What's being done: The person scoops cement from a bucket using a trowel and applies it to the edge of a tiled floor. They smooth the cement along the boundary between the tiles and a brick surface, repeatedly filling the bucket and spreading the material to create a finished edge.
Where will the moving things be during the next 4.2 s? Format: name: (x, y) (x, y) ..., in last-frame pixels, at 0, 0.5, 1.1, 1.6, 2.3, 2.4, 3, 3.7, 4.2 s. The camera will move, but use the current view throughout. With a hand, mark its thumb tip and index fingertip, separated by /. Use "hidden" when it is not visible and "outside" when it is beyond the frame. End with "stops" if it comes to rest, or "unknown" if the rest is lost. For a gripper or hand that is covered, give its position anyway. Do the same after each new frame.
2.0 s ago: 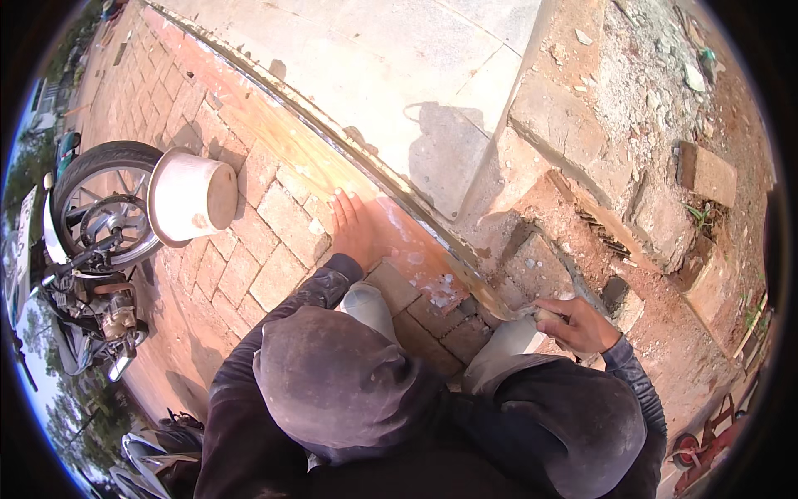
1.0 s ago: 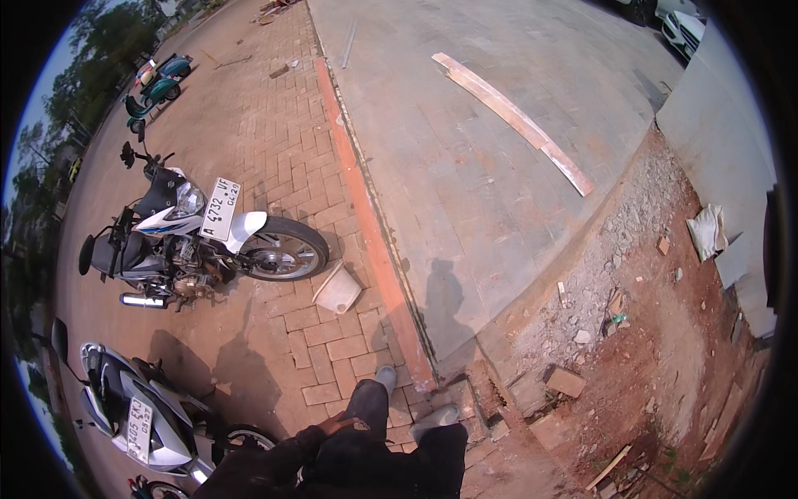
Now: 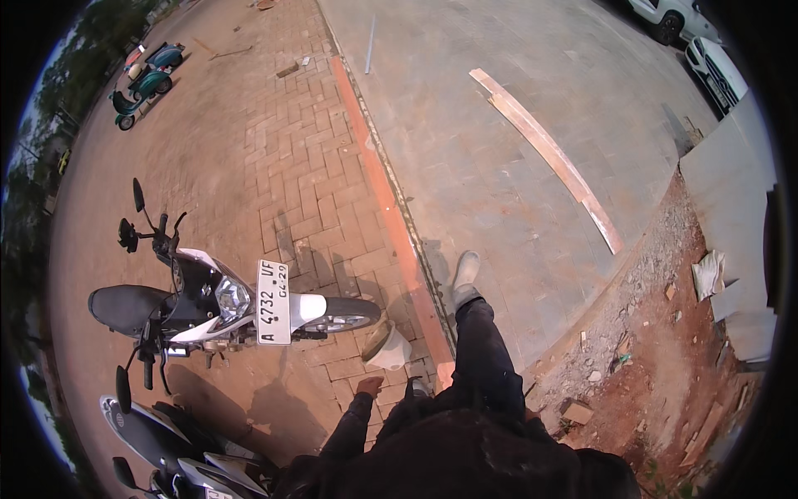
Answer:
metal trowel with wooden handle: (547, 294) (508, 171) (412, 136) (365, 115) (354, 114) (354, 115) (349, 106) (349, 105) (355, 111)
left hand: (379, 380)/(379, 382) (390, 273)/(375, 278) (319, 192)/(313, 202) (267, 125)/(264, 133) (330, 88)/(326, 85) (331, 88)/(327, 85) (334, 90)/(330, 87) stops
right hand: (518, 408)/(521, 408) (512, 187)/(513, 193) (417, 142)/(418, 150) (363, 118)/(365, 124) (354, 113)/(360, 116) (354, 113)/(361, 117) (350, 105)/(355, 106) (352, 107)/(357, 106) (356, 111)/(362, 110)

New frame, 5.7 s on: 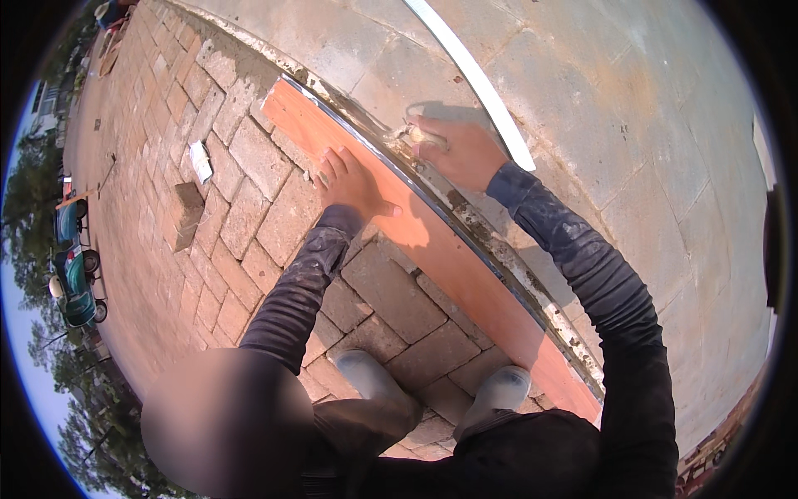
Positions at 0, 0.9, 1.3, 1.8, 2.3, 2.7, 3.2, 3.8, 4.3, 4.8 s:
metal trowel with wooden handle: (393, 135) (342, 92) (345, 107) (331, 88) (326, 88) (387, 130) (424, 174) (457, 201) (553, 319) (557, 330)
left hand: (398, 210)/(339, 148) (403, 218)/(346, 153) (406, 216)/(348, 154) (406, 218)/(349, 151) (406, 216)/(350, 151) (403, 215)/(345, 154) (397, 210)/(339, 145) (426, 236)/(375, 168) (424, 236)/(376, 174) (464, 280)/(409, 213)
right hand: (420, 149)/(418, 120) (357, 96)/(354, 80) (365, 108)/(364, 96) (343, 90)/(346, 80) (346, 90)/(350, 79) (403, 130)/(395, 110) (455, 187)/(440, 161) (489, 223)/(482, 194) (574, 336)/(569, 307) (578, 356)/(575, 326)

